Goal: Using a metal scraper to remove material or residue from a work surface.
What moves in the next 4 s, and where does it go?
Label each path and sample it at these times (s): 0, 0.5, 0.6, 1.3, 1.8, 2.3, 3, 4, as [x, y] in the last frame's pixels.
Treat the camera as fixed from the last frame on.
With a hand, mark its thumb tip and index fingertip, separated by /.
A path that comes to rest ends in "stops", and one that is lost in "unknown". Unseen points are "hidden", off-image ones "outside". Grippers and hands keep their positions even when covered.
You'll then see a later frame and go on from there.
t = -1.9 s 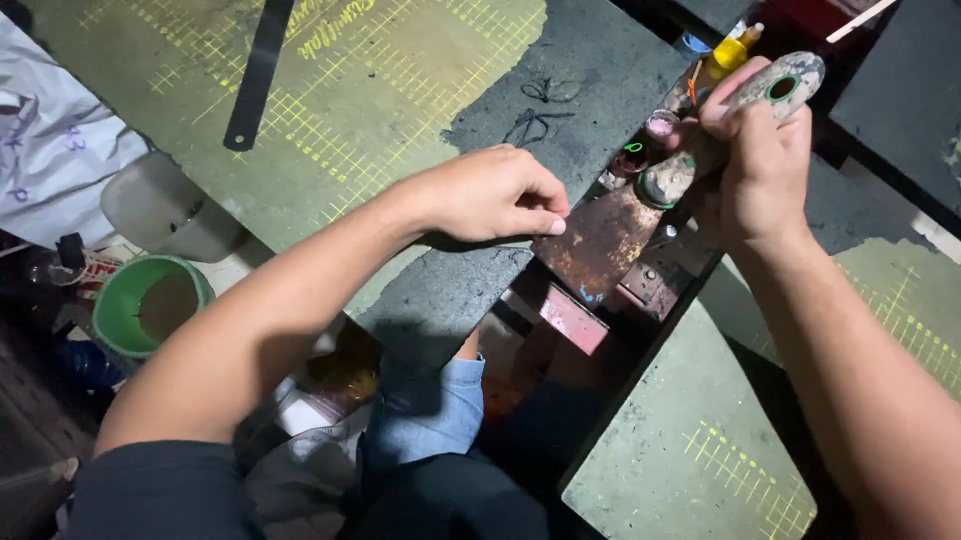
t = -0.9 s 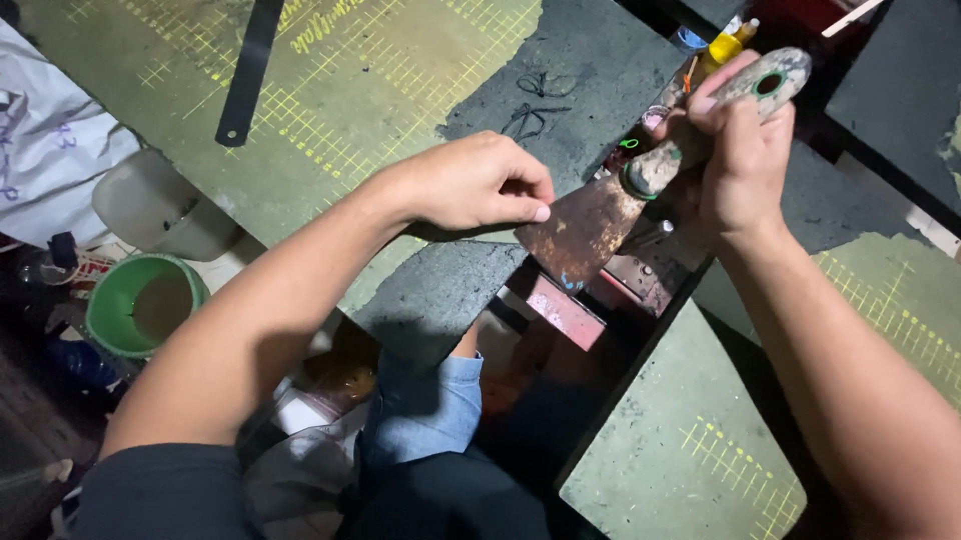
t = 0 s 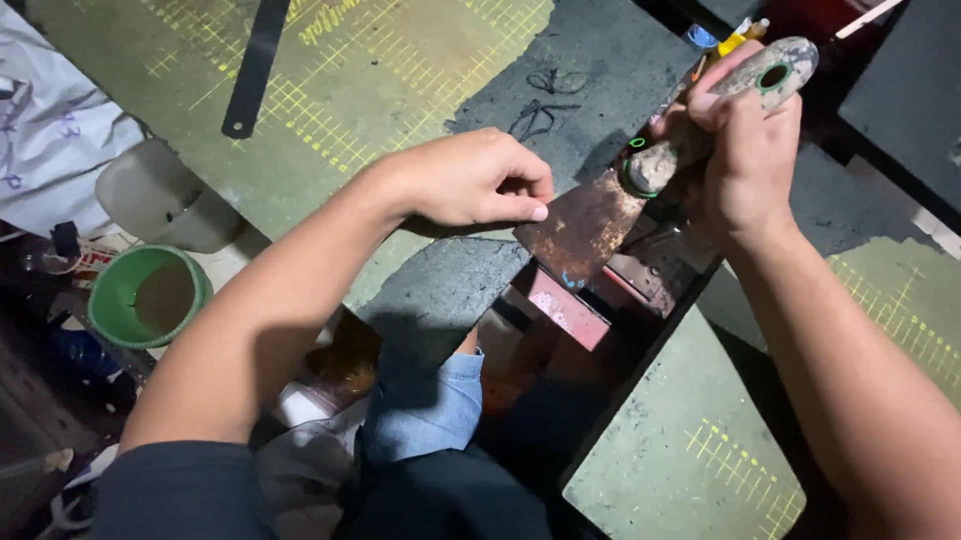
rusty metal scraper with paint-crusted handle: [640, 179] [634, 180] [634, 179] [665, 177] [655, 189] [662, 186] [645, 190] [642, 183]
left hand: [543, 216]/[534, 218] [541, 217]/[528, 220] [538, 215]/[524, 221] [567, 219]/[556, 220] [561, 222]/[554, 225] [562, 224]/[557, 226] [552, 225]/[547, 226] [548, 220]/[539, 220]
right hand: [710, 105]/[712, 110] [697, 104]/[689, 106] [698, 106]/[696, 101] [741, 100]/[744, 95] [730, 114]/[733, 116] [730, 111]/[735, 103] [718, 113]/[722, 137] [710, 102]/[710, 104]

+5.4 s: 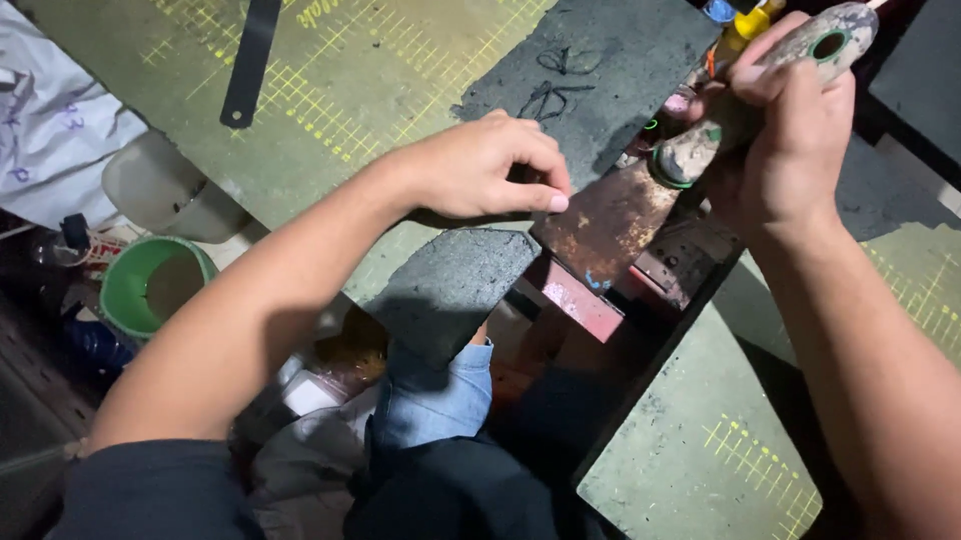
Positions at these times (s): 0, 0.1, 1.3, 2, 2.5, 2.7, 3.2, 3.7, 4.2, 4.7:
rusty metal scraper with paint-crusted handle: [673, 165] [665, 167] [649, 165] [682, 119] [651, 136] [649, 137] [641, 139] [639, 147] [628, 148] [626, 155]
left hand: [563, 205]/[558, 206] [564, 210]/[556, 210] [544, 201]/[541, 197] [555, 153]/[550, 153] [547, 189]/[535, 186] [540, 192]/[535, 190] [538, 193]/[525, 193] [532, 195]/[519, 195] [527, 201]/[518, 202] [522, 208]/[516, 205]
right hand: [747, 80]/[754, 82] [743, 84]/[749, 85] [727, 77]/[730, 86] [793, 17]/[786, 32] [721, 46]/[726, 59] [723, 41]/[717, 55] [713, 51]/[715, 68] [709, 65]/[708, 61] [696, 65]/[690, 66] [685, 68]/[685, 53]

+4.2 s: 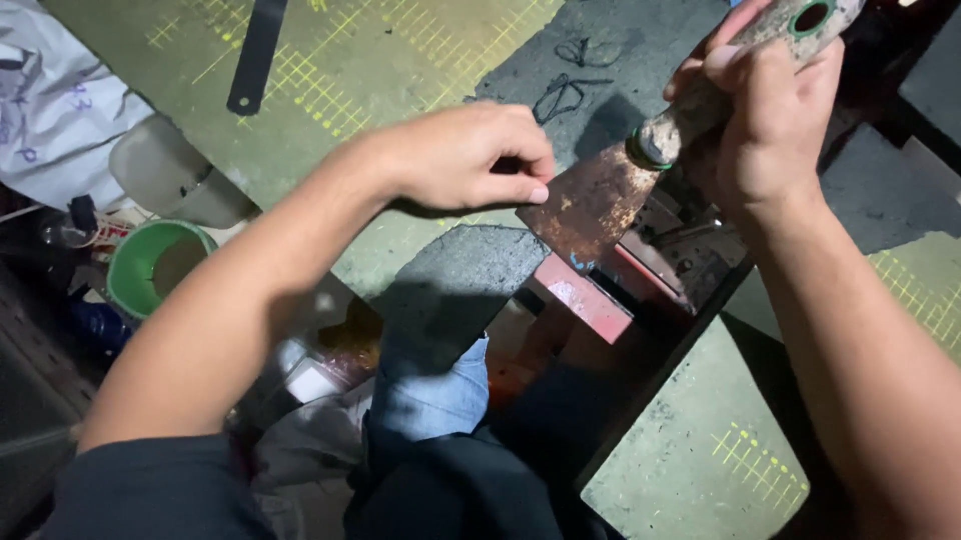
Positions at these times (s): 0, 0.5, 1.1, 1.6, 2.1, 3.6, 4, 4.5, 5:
rusty metal scraper with paint-crusted handle: [650, 147] [648, 154] [673, 152] [667, 164] [656, 166] [654, 154] [647, 149] [642, 164] [643, 132]
left hand: [542, 198]/[532, 199] [537, 205]/[530, 202] [562, 206]/[549, 209] [562, 222]/[547, 220] [555, 216]/[541, 215] [549, 204]/[531, 204] [541, 199]/[519, 196] [539, 207]/[521, 211] [537, 190]/[512, 190]
right hand: [726, 63]/[720, 63] [715, 65]/[716, 49] [747, 59]/[745, 64] [739, 78]/[740, 86] [719, 79]/[715, 75] [727, 63]/[723, 76] [721, 55]/[713, 67] [714, 75]/[715, 58] [706, 34]/[713, 45]

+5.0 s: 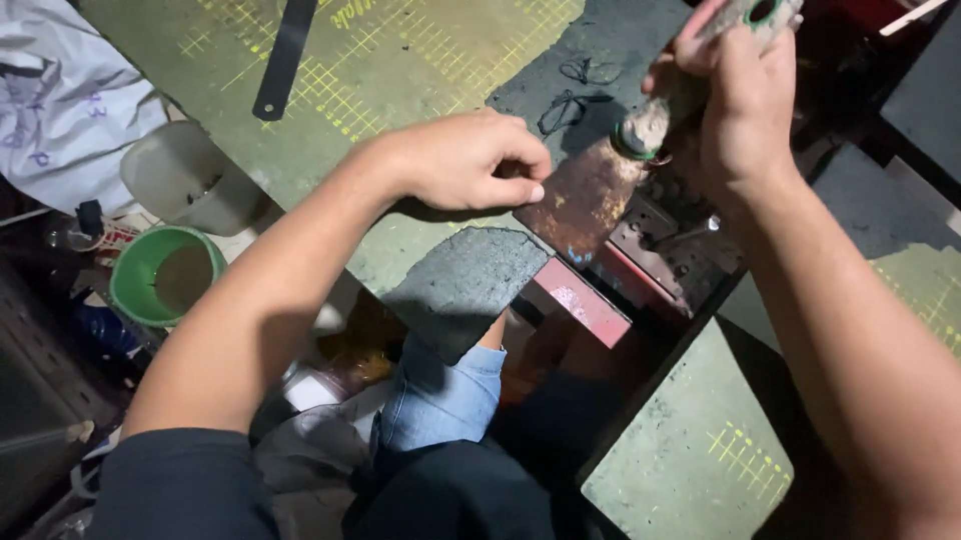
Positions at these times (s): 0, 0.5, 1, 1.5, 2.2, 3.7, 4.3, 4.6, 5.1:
rusty metal scraper with paint-crusted handle: [640, 141] [637, 157] [680, 123] [652, 155] [637, 156] [646, 161] [641, 163] stops
left hand: [540, 194]/[516, 195] [538, 206]/[515, 209] [566, 181]/[551, 191] [555, 205]/[529, 207] [542, 197]/[522, 205] [546, 211]/[525, 209] [539, 204]/[520, 205] [533, 203]/[514, 200] [529, 205]/[507, 209]
right hand: [697, 54]/[704, 64] [702, 81]/[700, 96] [756, 19]/[767, 26] [719, 70]/[735, 90] [709, 68]/[701, 77] [719, 78]/[710, 84] [710, 84]/[703, 81] [689, 85]/[693, 83] [694, 89]/[693, 65]

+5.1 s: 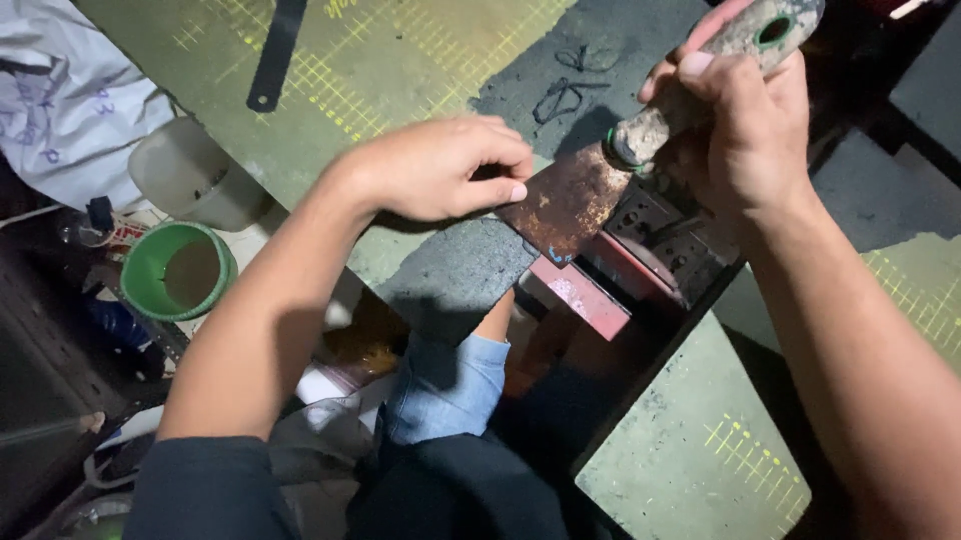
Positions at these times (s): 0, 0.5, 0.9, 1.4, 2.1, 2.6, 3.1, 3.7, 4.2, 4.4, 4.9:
rusty metal scraper with paint-crusted handle: [631, 148] [608, 83] [554, 88] [556, 94] [537, 72] [546, 92] [560, 59] [595, 105] [589, 101] [587, 99] [571, 99]
left hand: [523, 192]/[501, 196] [526, 169]/[508, 175] [486, 178]/[458, 185] [487, 185]/[461, 192] [478, 174]/[452, 182] [480, 186]/[453, 192] [493, 163]/[475, 172] [524, 192]/[504, 197] [519, 190]/[498, 196] [517, 191]/[494, 195] [503, 194]/[472, 195]
right hand: [690, 69]/[689, 44] outside outside/[567, 28] outside/[572, 16] outside/[529, 19] outside/[542, 24] outside outside/[633, 9] outside/[614, 2] outside outside

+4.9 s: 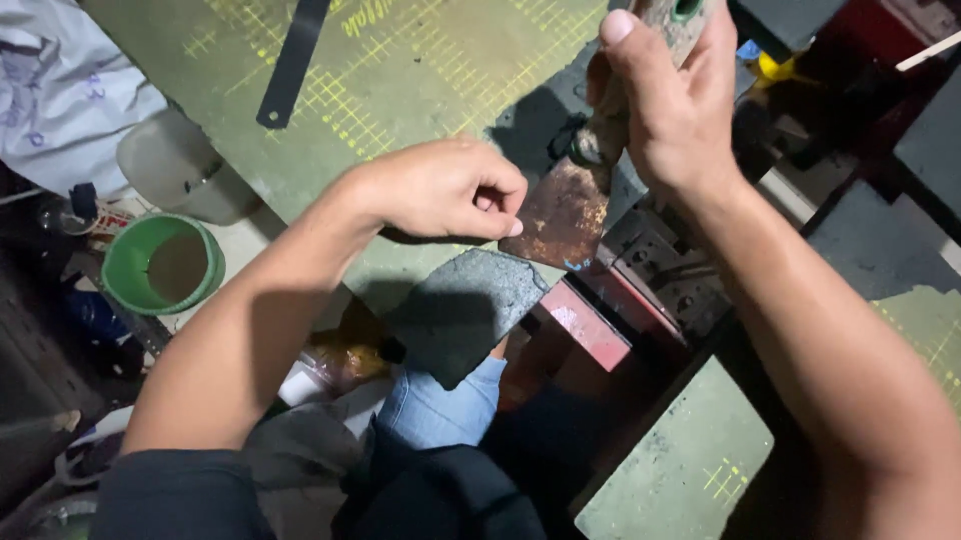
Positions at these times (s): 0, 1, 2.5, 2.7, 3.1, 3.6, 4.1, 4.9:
rusty metal scraper with paint-crusted handle: [595, 150] [580, 156] [531, 126] [543, 102] [522, 101] [490, 109] [460, 124] [493, 127]
left hand: [517, 231]/[486, 231] [509, 232]/[482, 234] [474, 219]/[448, 227] [468, 193]/[452, 206] [478, 199]/[463, 216] [471, 227]/[439, 228] [455, 215]/[418, 237] [466, 216]/[432, 232]
right hand: [617, 26]/[629, 20] [597, 36]/[608, 44] outside/[548, 38] outside/[560, 12] [532, 83]/[512, 70] [501, 170]/[509, 190] [503, 208]/[522, 212] [514, 209]/[538, 210]

